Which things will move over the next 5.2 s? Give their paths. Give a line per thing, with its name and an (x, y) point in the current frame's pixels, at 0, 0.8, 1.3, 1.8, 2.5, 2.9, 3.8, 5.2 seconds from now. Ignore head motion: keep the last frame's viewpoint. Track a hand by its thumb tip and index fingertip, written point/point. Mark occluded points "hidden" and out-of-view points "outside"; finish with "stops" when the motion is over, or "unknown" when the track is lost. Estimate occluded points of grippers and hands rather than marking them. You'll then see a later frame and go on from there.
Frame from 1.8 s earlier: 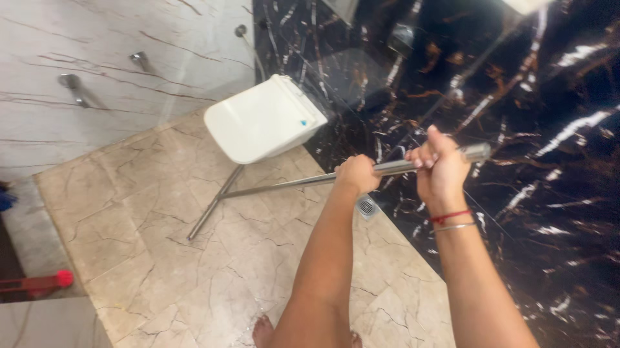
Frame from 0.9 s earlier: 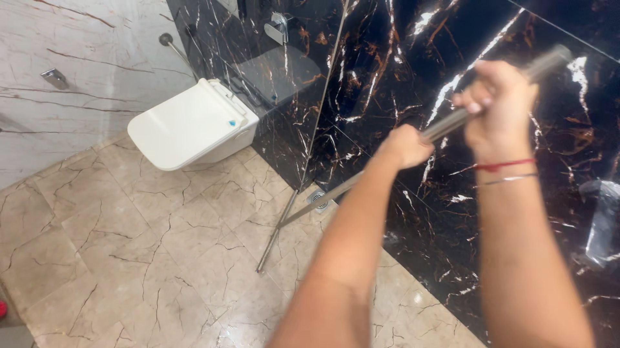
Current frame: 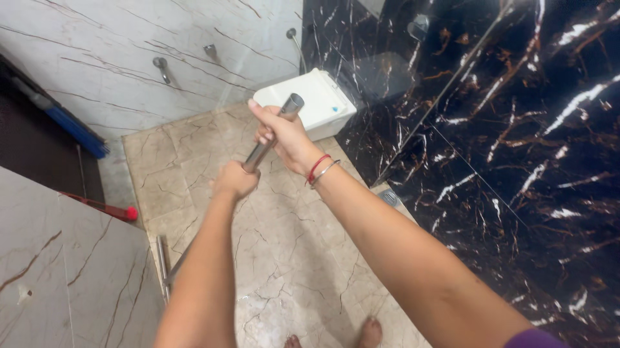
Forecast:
long steel floor squeegee: (254, 159) (495, 183) (525, 199) (470, 156) outside (490, 254) (550, 213) (389, 173)
left hand: (258, 175)/(250, 177) (581, 146)/(563, 148) outside/(604, 165) (457, 171)/(444, 173) (320, 284)/(313, 290) (558, 201)/(539, 202) (539, 205)/(518, 208) (436, 123)/(421, 125)
right hand: (253, 104)/(275, 125) outside outside (544, 68)/(558, 93) (324, 265)/(337, 279) (618, 147)/outside outside (464, 60)/(478, 60)

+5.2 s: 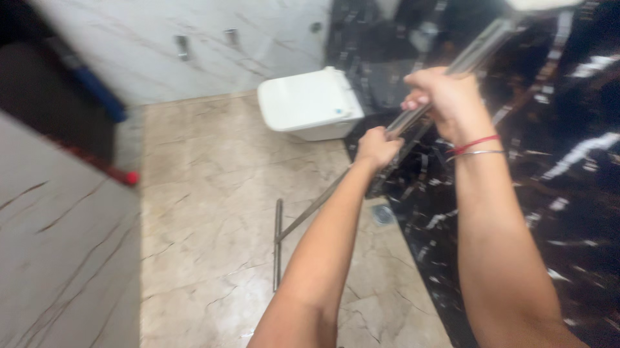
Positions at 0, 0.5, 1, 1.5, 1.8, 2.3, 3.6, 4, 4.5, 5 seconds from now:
long steel floor squeegee: (341, 179) (432, 175) (440, 183) (490, 329) outside outside (424, 147) (419, 198) (349, 313) outside
left hand: (402, 140)/(390, 140) (518, 168)/(507, 164) (501, 225)/(496, 230) outside outside outside (475, 119)/(469, 120) (476, 205)/(477, 207) outside outside
right hand: (411, 78)/(423, 80) (555, 87)/(566, 91) (561, 111)/(545, 130) outside outside outside (432, 159)/(432, 177) (429, 220)/(423, 228) (359, 339)/outside outside

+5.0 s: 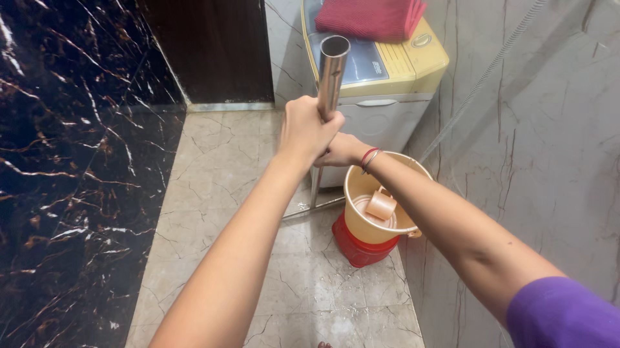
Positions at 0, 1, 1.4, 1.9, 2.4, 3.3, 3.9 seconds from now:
long steel floor squeegee: (319, 174) (363, 161) (366, 161) (380, 172) (399, 176) (443, 215) (497, 272)
beige plastic bucket with a mug inside: (385, 198) (403, 192) (410, 198) (436, 227) (458, 249) outside outside
red plastic stool: (362, 245) (365, 240) (370, 249) (384, 282) (395, 299) (407, 341) outside
left hand: (337, 115)/(328, 118) (384, 107)/(374, 111) (382, 102)/(370, 101) (404, 104)/(396, 110) (427, 108)/(421, 114) (496, 146)/(492, 150) (573, 209)/(562, 214)
right hand: (317, 164)/(314, 155) (356, 151)/(356, 144) (358, 153)/(362, 147) (370, 160)/(376, 162) (389, 167)/(395, 169) (431, 199)/(441, 201) (477, 248)/(482, 250)

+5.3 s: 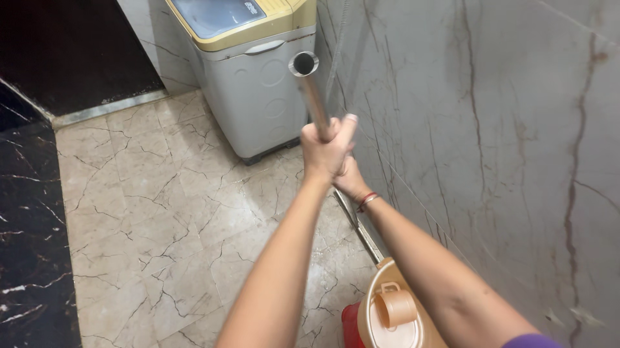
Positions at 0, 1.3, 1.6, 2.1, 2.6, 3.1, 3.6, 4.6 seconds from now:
long steel floor squeegee: (334, 174) (167, 317) (266, 269) (312, 194) (210, 239) outside outside (297, 156)
left hand: (351, 115)/(339, 141) (113, 211)/(111, 240) (236, 180)/(237, 212) (295, 175)/(295, 172) (184, 225)/(190, 227) outside outside (288, 98)/(283, 111)
right hand: (319, 171)/(323, 167) (139, 270)/(155, 274) (236, 223)/(249, 226) (303, 202)/(320, 197) (219, 246)/(237, 238) outside outside (295, 162)/(303, 158)

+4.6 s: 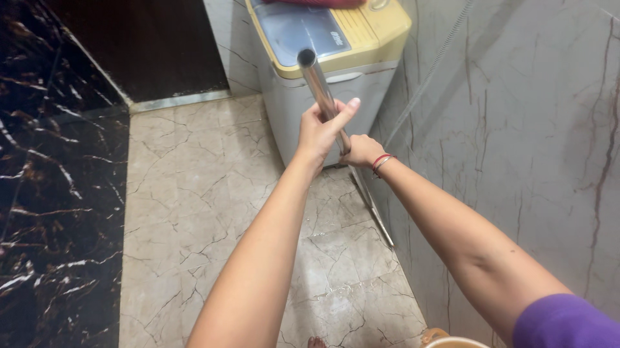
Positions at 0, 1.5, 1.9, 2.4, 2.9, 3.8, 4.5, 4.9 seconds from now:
long steel floor squeegee: (347, 157) (168, 187) outside (160, 211) (295, 168) (259, 165) outside (126, 240)
left hand: (356, 102)/(346, 114) (115, 134)/(121, 153) outside (93, 97)/(103, 113) (296, 54)/(291, 77) (215, 67)/(219, 81) outside (28, 124)/(30, 135)
right hand: (341, 161)/(349, 158) (168, 192)/(183, 196) outside/(11, 270) (135, 175)/(149, 179) (279, 134)/(286, 144) (239, 142)/(247, 144) outside (90, 212)/(105, 218)

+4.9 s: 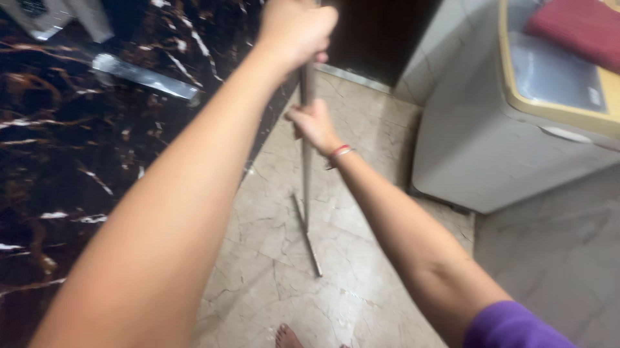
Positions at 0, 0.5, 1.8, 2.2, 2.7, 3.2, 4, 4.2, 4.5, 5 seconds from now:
long steel floor squeegee: (306, 147) (469, 187) (77, 235) (300, 263) (473, 239) (295, 247) (188, 243) (261, 174) (350, 132) (348, 112)
left hand: (325, 18)/(323, 27) (518, 92)/(512, 100) outside (366, 150)/(363, 132) outside/(606, 111) (329, 72)/(318, 73) (96, 22)/(103, 56) outside outside/(344, 31) (345, 75)/(344, 90)
right hand: (287, 111)/(293, 122) (447, 159)/(456, 169) (78, 238)/(91, 231) (309, 193)/(309, 205) (439, 220)/(449, 229) (293, 197)/(295, 206) (174, 204)/(191, 220) (236, 137)/(250, 152) (325, 110)/(340, 117) (336, 121)/(358, 131)

